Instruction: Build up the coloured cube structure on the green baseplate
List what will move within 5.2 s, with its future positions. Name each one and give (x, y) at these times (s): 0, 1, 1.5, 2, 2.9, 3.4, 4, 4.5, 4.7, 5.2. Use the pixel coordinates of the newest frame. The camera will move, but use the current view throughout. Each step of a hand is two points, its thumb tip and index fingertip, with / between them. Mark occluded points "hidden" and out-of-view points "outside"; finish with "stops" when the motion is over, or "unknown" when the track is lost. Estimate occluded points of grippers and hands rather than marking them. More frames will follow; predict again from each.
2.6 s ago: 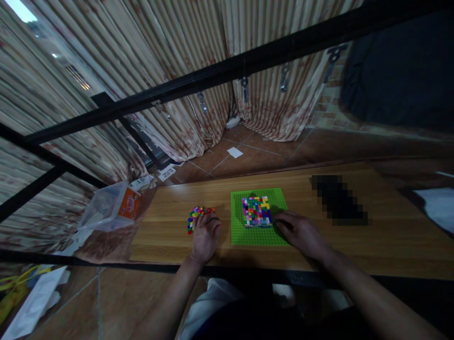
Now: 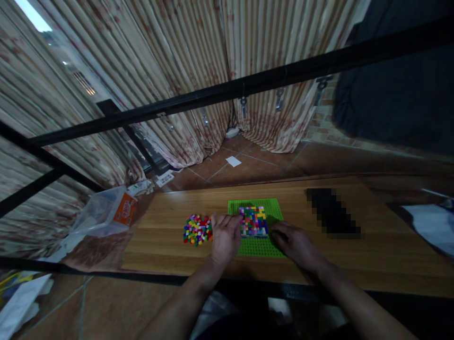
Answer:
left hand: (238, 224)/(244, 220) (210, 218)/(213, 219) (213, 217)/(216, 219) (244, 214)/(249, 214) (255, 215)/(255, 214) (252, 215)/(255, 217) (252, 216)/(255, 219) (222, 225)/(228, 226) (209, 238)/(214, 236) (213, 238)/(216, 237)

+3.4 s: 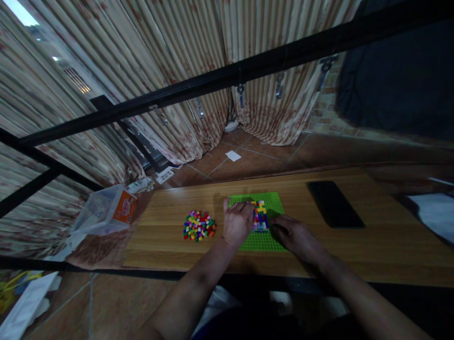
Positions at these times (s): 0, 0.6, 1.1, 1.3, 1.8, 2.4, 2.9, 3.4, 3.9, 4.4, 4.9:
small orange cube: hidden hidden hidden hidden hidden (223, 234) (224, 234) (243, 216) (254, 212) (253, 210) hidden
left hand: (252, 210)/(255, 212) (252, 211)/(254, 214) (221, 221)/(227, 222) (209, 234)/(213, 232) (213, 234)/(216, 233) (223, 235)/(226, 232) (224, 234)/(227, 235) (240, 219)/(243, 218) (251, 212)/(253, 214) (250, 210)/(253, 215) (250, 213)/(251, 219)

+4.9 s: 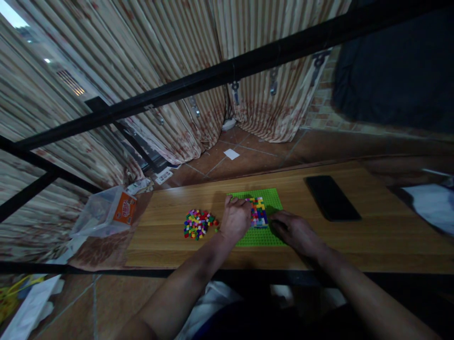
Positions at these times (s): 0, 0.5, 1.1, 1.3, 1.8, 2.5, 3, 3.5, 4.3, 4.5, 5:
left hand: (249, 209)/(250, 216) (228, 208)/(234, 207) (214, 226)/(221, 224) (215, 225)/(220, 224) (236, 210)/(242, 208) (246, 204)/(252, 204) (248, 205)/(253, 205) (246, 204)/(250, 204) (246, 205)/(250, 201) (244, 207)/(249, 202) (246, 210)/(251, 206)

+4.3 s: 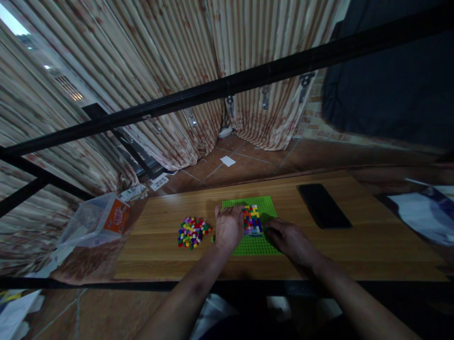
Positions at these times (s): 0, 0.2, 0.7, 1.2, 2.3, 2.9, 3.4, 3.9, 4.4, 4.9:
small lime green cube: (213, 239) (213, 239) (213, 239) (213, 239) (213, 239) (213, 239) (213, 239) (213, 239) (213, 236) (237, 214)
left hand: (241, 214)/(245, 209) (239, 215)/(245, 210) (241, 218)/(247, 214) (242, 219)/(248, 216) (245, 221)/(248, 217) (244, 222)/(248, 209) (243, 225)/(249, 211) (216, 243)/(214, 238) (213, 237)/(218, 235) (236, 218)/(238, 212)

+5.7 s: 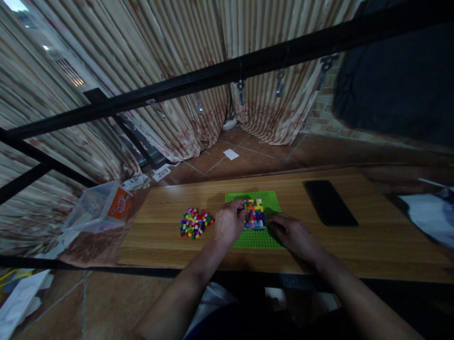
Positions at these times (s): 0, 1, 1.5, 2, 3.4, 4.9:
left hand: (243, 211)/(246, 205) (244, 210)/(247, 212) (215, 221)/(220, 218) (208, 225)/(211, 219) (238, 209)/(241, 207) (238, 214)/(244, 207)

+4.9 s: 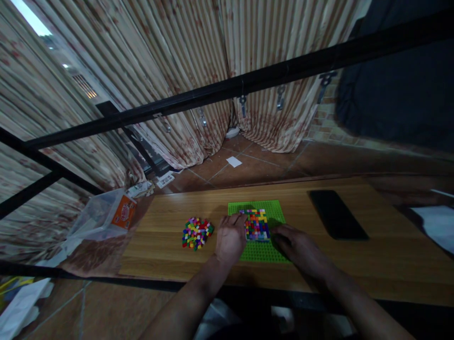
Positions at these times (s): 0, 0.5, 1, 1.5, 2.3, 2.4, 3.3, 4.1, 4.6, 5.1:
small dark green cube: hidden hidden (211, 233) (211, 233) (220, 240) (218, 240) hidden (220, 234) (224, 232) (224, 232)
left hand: (242, 224)/(248, 217) (242, 227)/(247, 217) (206, 236)/(208, 232) (214, 239)/(216, 235) (218, 242)/(223, 242) (218, 241)/(222, 241) (218, 241)/(227, 238) (218, 238)/(223, 234) (205, 231)/(211, 227) (193, 232)/(202, 222)

